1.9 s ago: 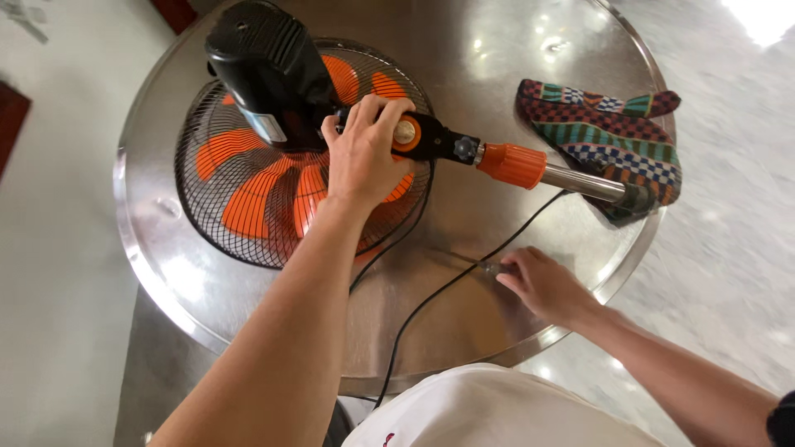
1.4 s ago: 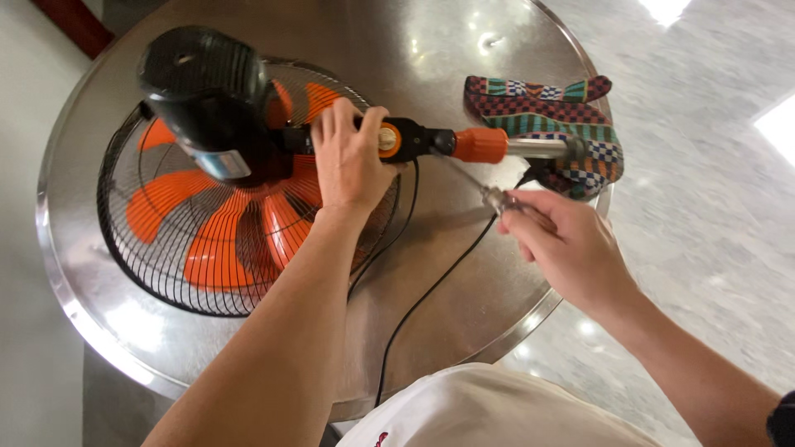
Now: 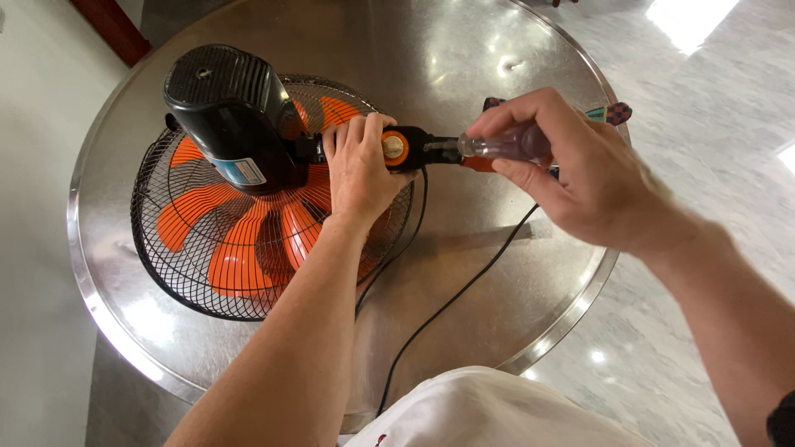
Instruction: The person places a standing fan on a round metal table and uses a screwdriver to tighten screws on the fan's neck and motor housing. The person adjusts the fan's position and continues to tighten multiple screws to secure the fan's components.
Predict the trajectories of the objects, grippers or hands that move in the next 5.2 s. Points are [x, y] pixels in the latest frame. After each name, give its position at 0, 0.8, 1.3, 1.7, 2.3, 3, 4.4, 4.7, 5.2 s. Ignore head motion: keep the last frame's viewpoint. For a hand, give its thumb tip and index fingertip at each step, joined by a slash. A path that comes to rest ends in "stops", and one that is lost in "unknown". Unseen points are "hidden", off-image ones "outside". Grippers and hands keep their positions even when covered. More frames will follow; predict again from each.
screwdriver with translucent purple handle: [487, 147] [485, 137] [482, 110] [488, 93] [477, 98] [469, 81] [492, 109] [464, 132] [471, 105]
left hand: [413, 170]/[391, 122] [409, 172]/[387, 121] [412, 170]/[387, 119] [408, 173]/[386, 122] [410, 173]/[389, 121] [412, 166]/[370, 118] [383, 152]/[403, 170] [372, 152]/[401, 155] [390, 155]/[403, 167]
right hand: [497, 158]/[496, 127] [488, 152]/[488, 118] [476, 120]/[491, 75] [501, 91]/[509, 47] [482, 109]/[488, 56] [474, 88]/outside [492, 80]/[497, 73] [491, 54]/[488, 118] [464, 41]/[472, 69]

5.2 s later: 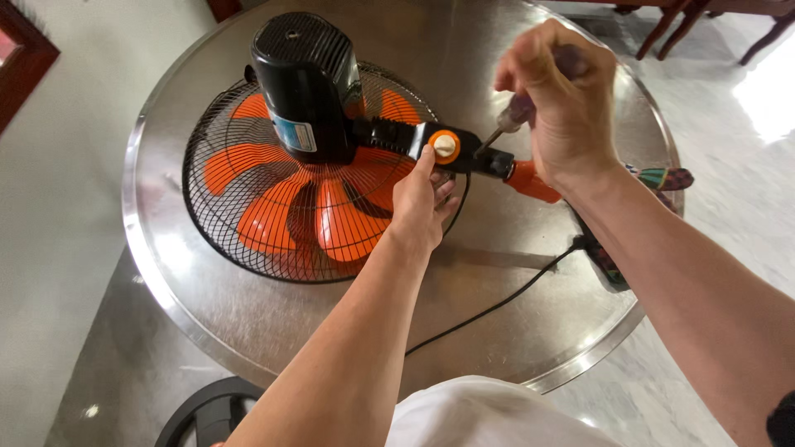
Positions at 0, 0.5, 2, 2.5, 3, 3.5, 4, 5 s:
black and orange standing fan: [443, 147] [397, 134] [440, 133] [433, 127] [433, 128] [437, 126] [435, 128] [435, 132]
screwdriver with translucent purple handle: [518, 112] [503, 93] [461, 110] [470, 81] [467, 76] [461, 90] [440, 111] [475, 111]
left hand: [428, 153]/[437, 168] [523, 145]/[495, 69] [462, 88]/[432, 63] [470, 87]/[473, 63] [488, 65]/[450, 68] [457, 61]/[455, 59] [461, 74]/[432, 102] [444, 35]/[421, 76]
right hand: [526, 49]/[527, 80] [454, 131]/[454, 39] [492, 144]/[496, 172] [489, 134]/[493, 163] [486, 136]/[492, 163] [489, 132]/[500, 160] stops

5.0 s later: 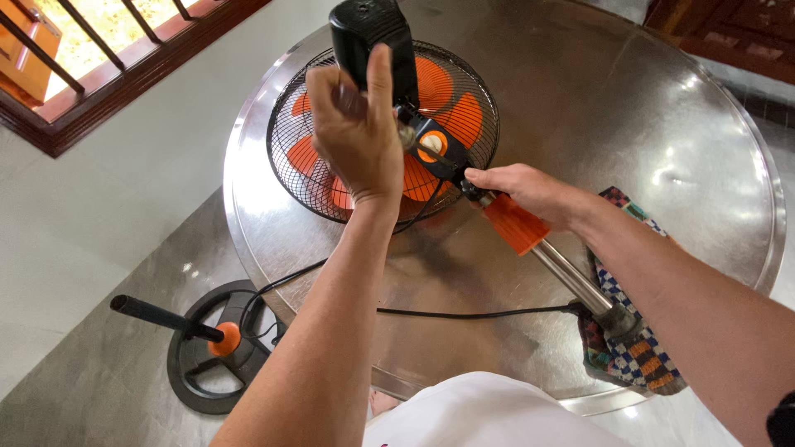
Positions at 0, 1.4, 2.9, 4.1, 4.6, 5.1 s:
screwdriver with translucent purple handle: [400, 130] [407, 104] [376, 95] [402, 101] [394, 113] [399, 108]
left hand: [379, 56]/[363, 83] [397, 65]/[390, 55] [394, 49]/[396, 74] [384, 46]/[381, 51] [342, 26]/[366, 58] [341, 34]/[383, 66]

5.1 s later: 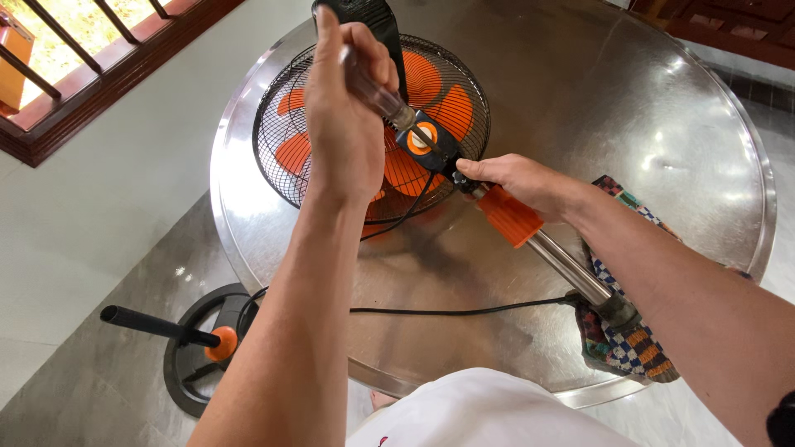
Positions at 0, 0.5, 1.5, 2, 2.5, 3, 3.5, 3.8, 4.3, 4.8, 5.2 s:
screwdriver with translucent purple handle: [390, 106] [382, 114] [391, 103] [380, 109] [392, 97] [395, 94] [391, 88] [376, 105] [382, 101] [375, 107] [387, 99]
left hand: [323, 29]/[371, 62] [366, 67]/[345, 86] [393, 115]/[389, 75] [419, 80]/[366, 77] [404, 77]/[385, 59] [401, 80]/[382, 56] [401, 84]/[375, 39] [392, 78]/[349, 80] [387, 65]/[347, 61] [379, 84]/[346, 90] [402, 68]/[360, 70]

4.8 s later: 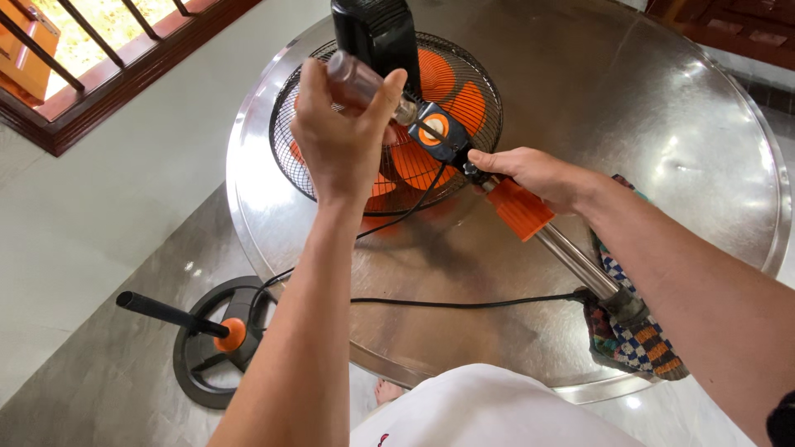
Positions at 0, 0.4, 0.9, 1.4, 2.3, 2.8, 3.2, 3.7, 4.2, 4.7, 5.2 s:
screwdriver with translucent purple handle: [390, 102] [402, 93] [394, 106] [406, 85] [301, 213] [318, 105] [347, 121] [357, 123] [362, 124] [357, 130] [374, 98]
left hand: [395, 79]/[362, 85] [417, 62]/[377, 65] [413, 83]/[386, 91] [409, 67]/[382, 67] [293, 198]/[289, 204] [268, 58]/[282, 59] [315, 86]/[317, 88] [314, 85]/[321, 90] [315, 82]/[311, 91] [310, 94]/[312, 104] [363, 71]/[349, 56]

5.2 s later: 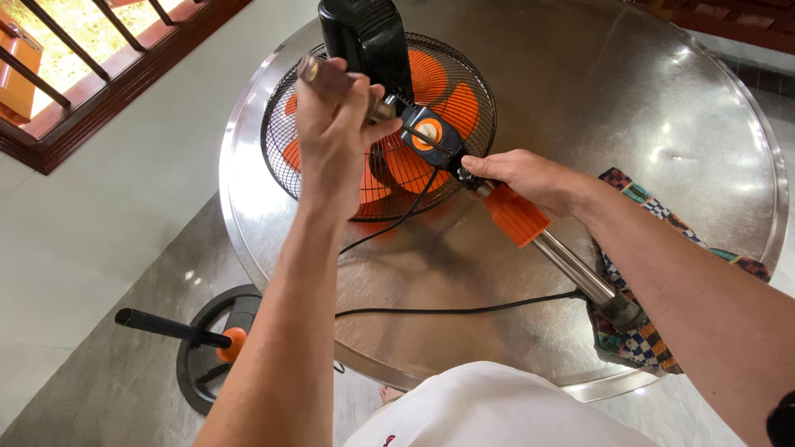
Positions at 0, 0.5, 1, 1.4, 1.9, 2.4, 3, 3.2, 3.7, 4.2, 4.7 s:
screwdriver with translucent purple handle: [370, 106] [384, 97] [373, 105] [362, 130] [374, 116] [367, 113] [373, 109] [376, 108] [377, 107] [377, 108] [372, 118]
left hand: [358, 78]/[343, 63] [388, 76]/[357, 69] [372, 83]/[356, 59] [369, 90]/[330, 95] [363, 74]/[341, 89] [293, 54]/[318, 40] [345, 67]/[341, 65] [363, 71]/[332, 76] [357, 51]/[338, 44] [357, 61]/[348, 80] [351, 66]/[350, 82]

